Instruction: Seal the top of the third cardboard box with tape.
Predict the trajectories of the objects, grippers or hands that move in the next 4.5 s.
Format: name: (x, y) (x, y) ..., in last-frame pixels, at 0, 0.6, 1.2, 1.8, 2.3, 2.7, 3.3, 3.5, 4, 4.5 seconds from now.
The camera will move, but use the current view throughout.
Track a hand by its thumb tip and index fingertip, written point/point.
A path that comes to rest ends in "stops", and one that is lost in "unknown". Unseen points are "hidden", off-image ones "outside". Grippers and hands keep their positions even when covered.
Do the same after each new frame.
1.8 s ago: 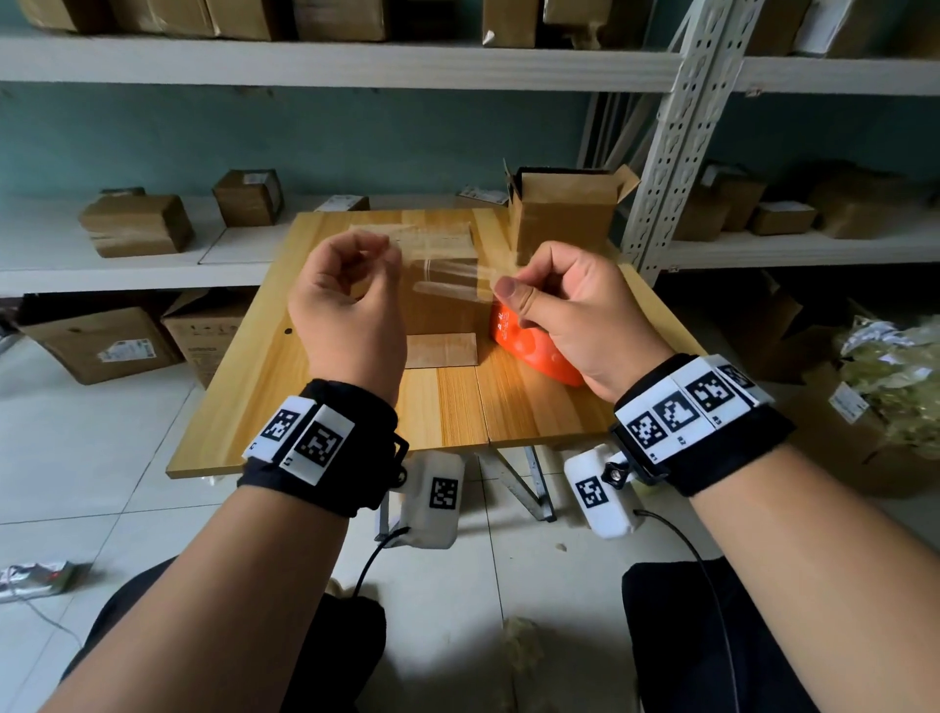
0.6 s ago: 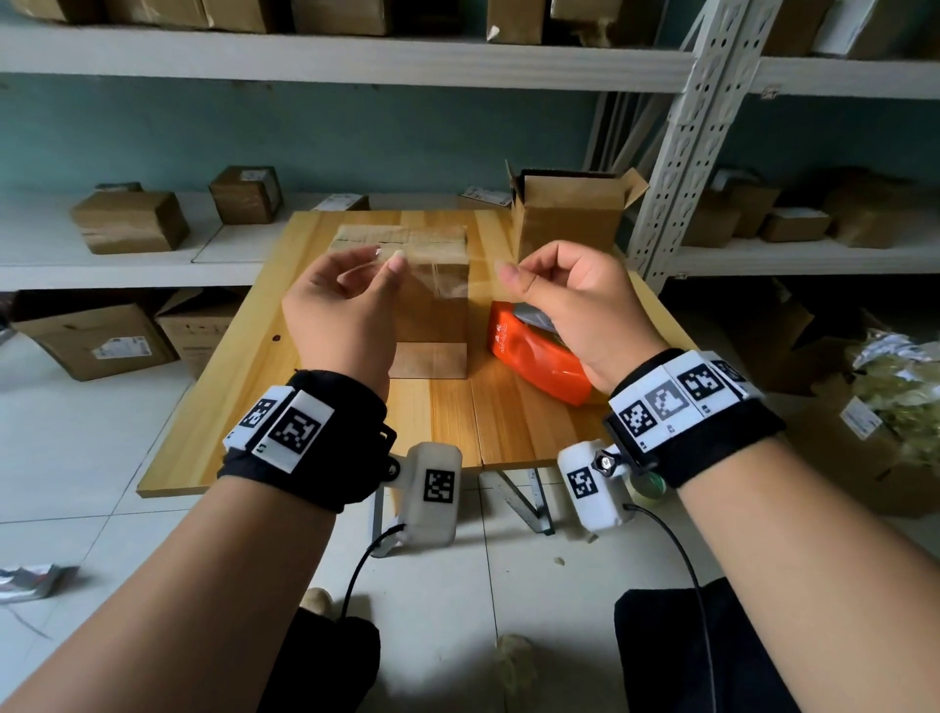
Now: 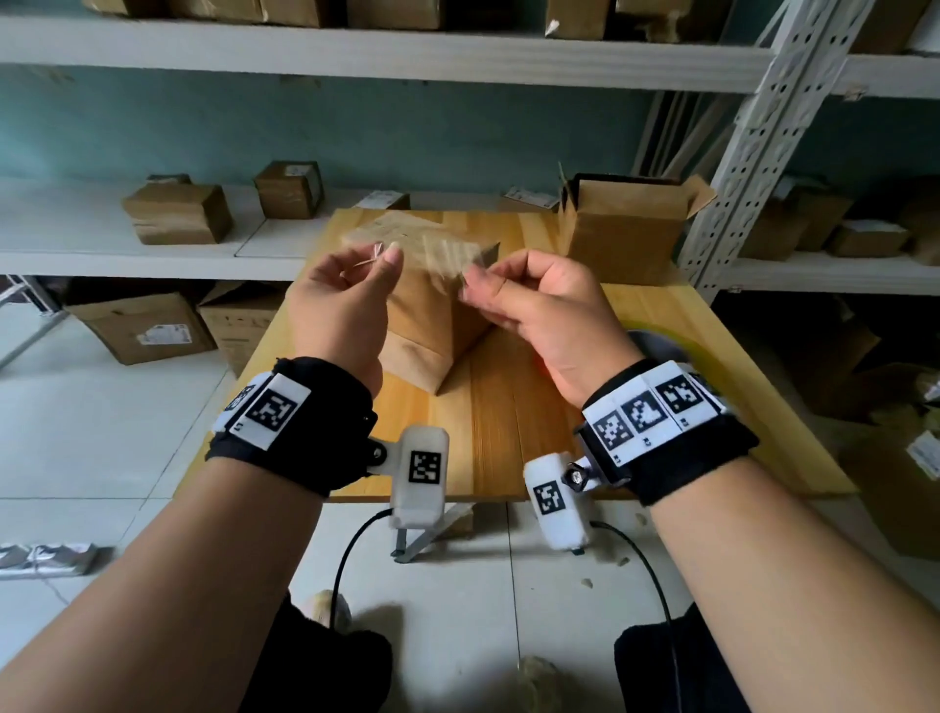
small brown cardboard box: (430, 298) (428, 298) (442, 303) (447, 312) stops
clear tape strip: (432, 262) (444, 253) (446, 269) (460, 274) (451, 277) (461, 277) (452, 279) (444, 280) stops
left hand: (396, 248)/(383, 249) (395, 237)/(388, 245) (398, 254)/(389, 250) (398, 260)/(359, 236) (390, 262)/(383, 260) (402, 271)/(388, 257) (396, 265)/(382, 253) (385, 266)/(379, 263) (376, 262)/(373, 269) (373, 269)/(377, 273)
right hand: (473, 280)/(483, 288) (486, 248)/(498, 258) (506, 272)/(517, 285) (530, 272)/(540, 282) (517, 288)/(532, 291) (532, 277)/(546, 283) (525, 284)/(539, 292) (514, 286)/(529, 292) (515, 262)/(522, 284) (508, 266)/(516, 298)

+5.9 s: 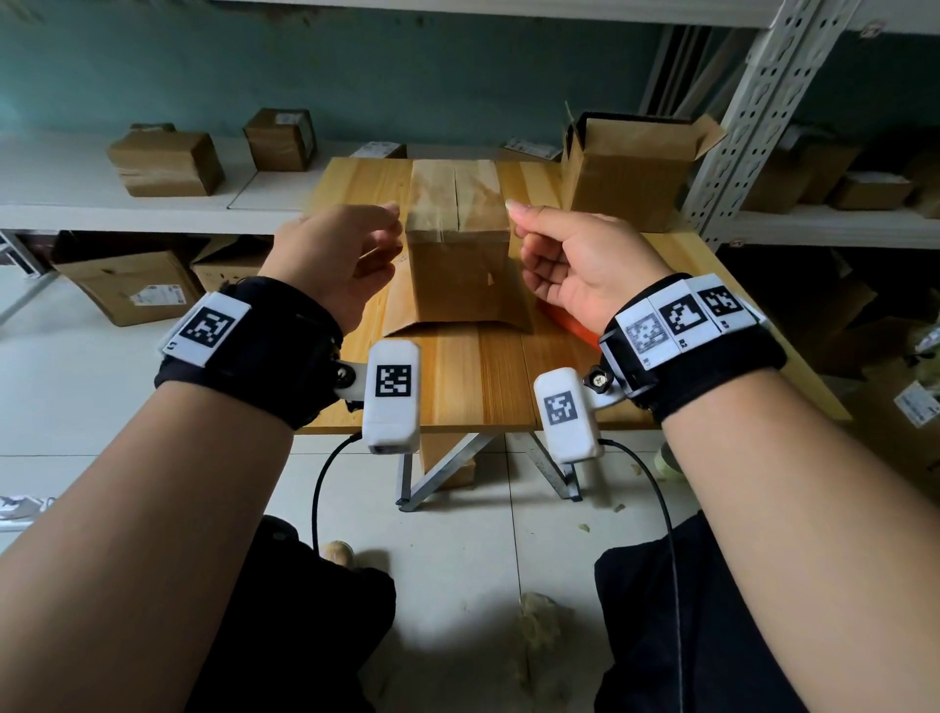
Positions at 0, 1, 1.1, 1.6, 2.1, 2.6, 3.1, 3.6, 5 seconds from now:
clear tape strip: (455, 225) (460, 260) (459, 260) (458, 260) (458, 257) (459, 256) (456, 255) (454, 256) (449, 254)
left hand: (395, 214)/(393, 215) (412, 261)/(414, 273) (413, 261)/(414, 274) (422, 256)/(427, 277) (420, 254)/(426, 302) (413, 258)/(412, 281) (406, 260)/(410, 256) (399, 224)/(409, 235) (401, 235)/(397, 260)
right hand: (510, 211)/(516, 226) (505, 242)/(513, 266) (504, 243)/(511, 271) (504, 245)/(512, 273) (504, 243)/(510, 274) (503, 244)/(509, 274) (497, 243)/(507, 284) (493, 241)/(502, 248) (490, 245)/(496, 272)

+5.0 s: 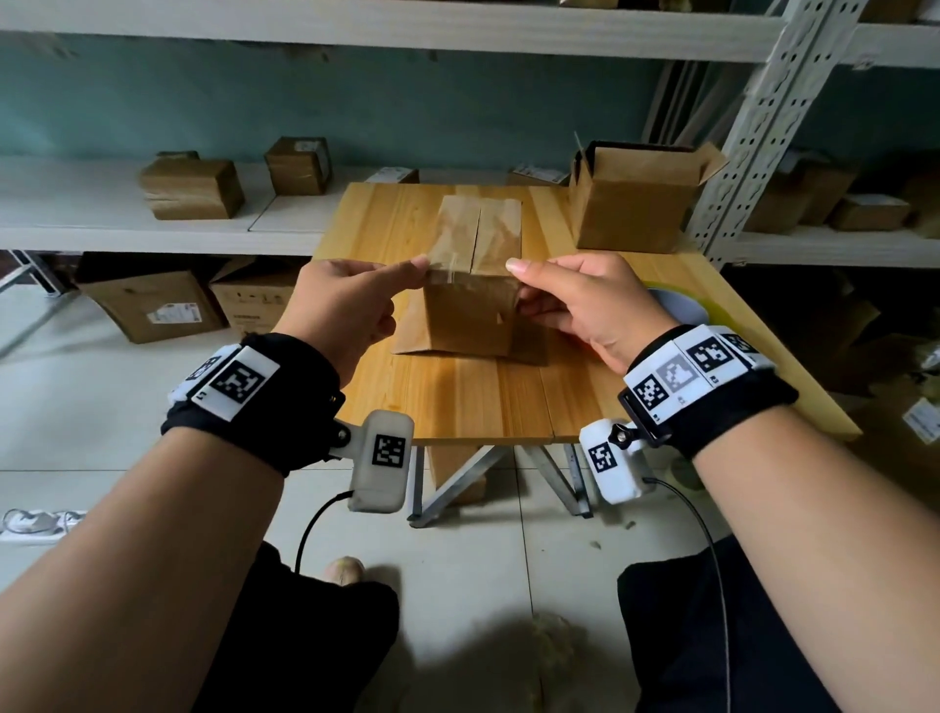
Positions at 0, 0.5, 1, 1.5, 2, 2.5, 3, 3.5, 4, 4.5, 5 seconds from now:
small brown cardboard box: (473, 279) (480, 283) (482, 294) (485, 294) (486, 296) (470, 320) (486, 300) (494, 293) (494, 291) (500, 313) (489, 308)
clear tape strip: (470, 275) (479, 277) (490, 288) (488, 290) (492, 290) hidden hidden hidden hidden hidden hidden
left hand: (426, 258)/(420, 281) (437, 259)/(421, 256) (494, 273)/(454, 270) (478, 298)/(453, 269) (475, 304)/(458, 280) (492, 329)/(389, 200) (485, 218)/(404, 202) (454, 185)/(420, 218) (441, 235)/(423, 209) (467, 246)/(431, 240) (487, 245)/(418, 239)
right hand: (509, 267)/(515, 292) (519, 270)/(525, 252) (518, 276)/(516, 267) (512, 292)/(516, 265) (523, 289)/(534, 254) (535, 292)/(522, 276) (579, 179)/(569, 212) (557, 211)/(570, 190) (544, 243)/(574, 205) (499, 273)/(571, 242) (507, 254)/(551, 236)

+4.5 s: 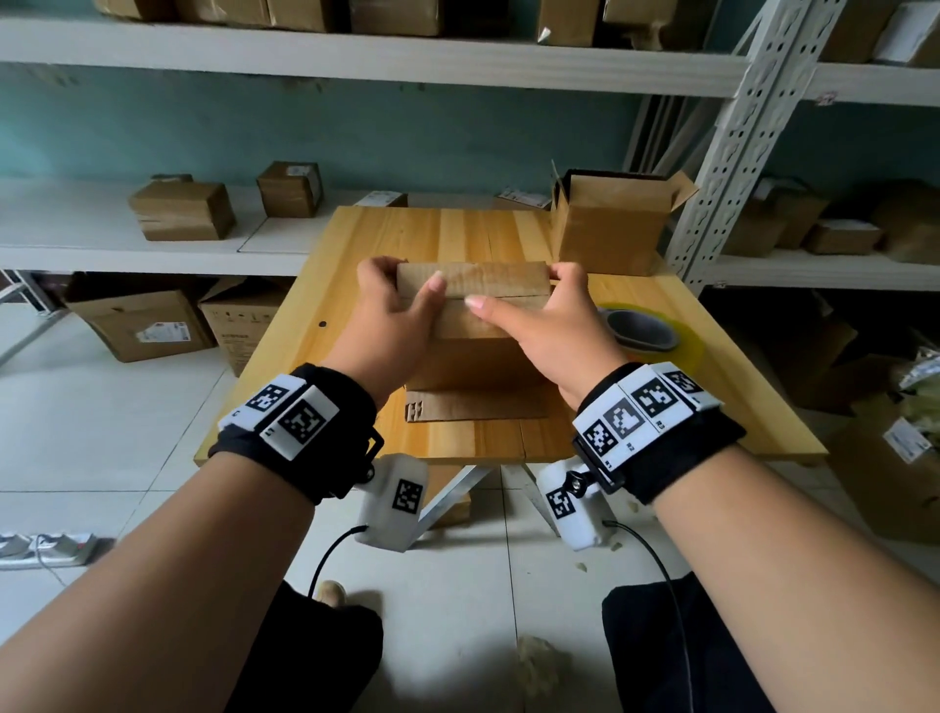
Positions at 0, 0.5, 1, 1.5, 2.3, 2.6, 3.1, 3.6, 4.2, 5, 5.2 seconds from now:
small brown cardboard box: (473, 334) (462, 329) (458, 331) (456, 330) (454, 331) (454, 331) (447, 338) (427, 356) (435, 340) stops
left hand: (439, 269)/(406, 264) (458, 268)/(393, 263) (457, 272)/(390, 264) (455, 272)/(404, 267) (445, 266)/(401, 266) (447, 265)/(401, 265) (444, 262)/(383, 254) (392, 261)/(363, 272) (364, 253)/(370, 265) (395, 262)/(369, 276) (387, 267)/(367, 278)
right hand: (469, 296)/(542, 266) (478, 277)/(523, 260) (462, 272)/(523, 257) (480, 261)/(518, 256) (481, 270)/(527, 249) (502, 271)/(523, 255) (458, 299)/(512, 271) (442, 359)/(494, 349) (510, 291)/(513, 269) (465, 295)/(493, 341) (448, 309)/(471, 326)

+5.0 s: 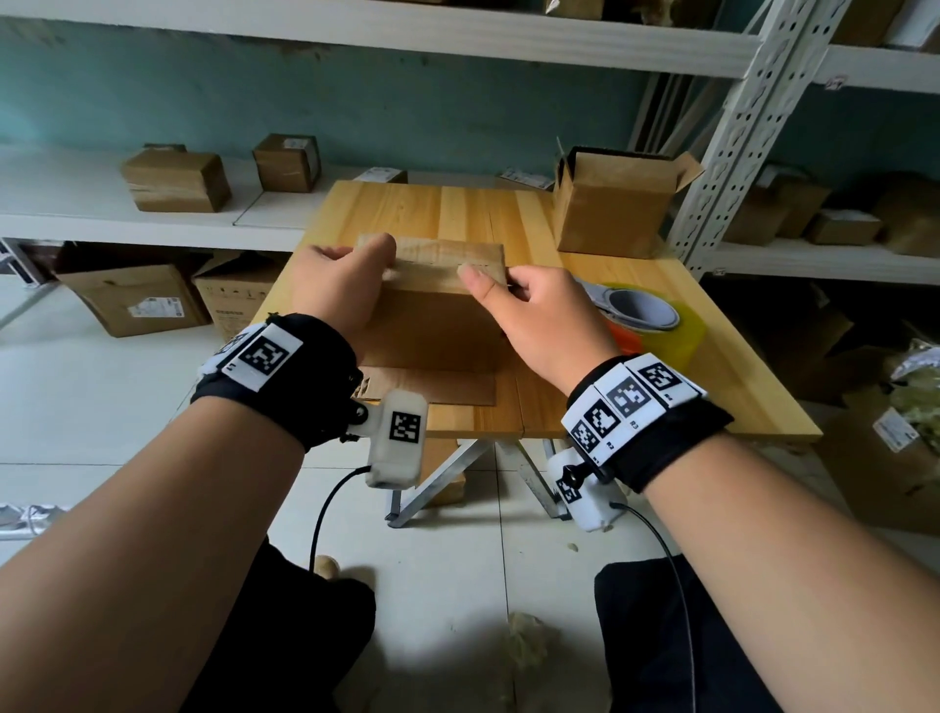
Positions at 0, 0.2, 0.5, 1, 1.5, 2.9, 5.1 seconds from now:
small brown cardboard box: (432, 315) (431, 316) (424, 310) (423, 299) (441, 292) (444, 275) (449, 261)
orange tape dispenser with tape roll: (637, 318) (637, 318) (637, 318) (637, 318) (637, 318) (637, 318) (605, 310)
left hand: (397, 230)/(369, 246) (389, 235)/(368, 247) (356, 220)/(363, 244) (378, 239)/(387, 257) (357, 208)/(388, 275) (388, 221)/(394, 245) (571, 297)/(581, 308)
right hand: (469, 265)/(495, 315) (451, 278)/(473, 300) (460, 272)/(485, 284) (480, 252)/(509, 228) (488, 232)/(498, 302) (451, 262)/(489, 271) (553, 319)/(602, 303)

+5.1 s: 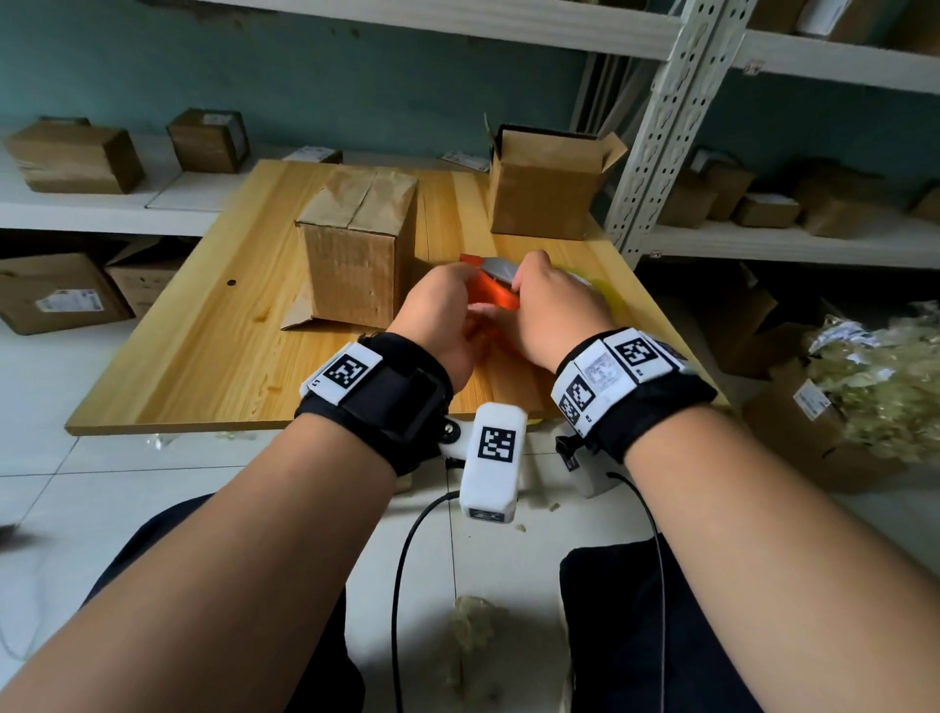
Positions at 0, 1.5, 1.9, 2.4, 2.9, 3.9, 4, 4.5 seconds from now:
orange tape dispenser with tape roll: (507, 287) (523, 273) (518, 284) (496, 312) (486, 334) (483, 318) (482, 310) (484, 297)
clear tape strip: hidden hidden hidden hidden (414, 305) (388, 289) (390, 283) (422, 274)
left hand: (487, 276)/(497, 287) (453, 207)/(471, 247) (468, 237)/(464, 264) (439, 267)/(438, 287) (397, 277)/(400, 290) (330, 253)/(339, 263) (334, 258)/(351, 259) (405, 278)/(432, 274)
right hand: (472, 300)/(523, 283) (529, 243)/(528, 222) (514, 262)/(534, 224) (485, 296)/(514, 255) (474, 334)/(506, 286) (466, 300)/(495, 268) (461, 285)/(495, 271) (449, 265)/(496, 274)

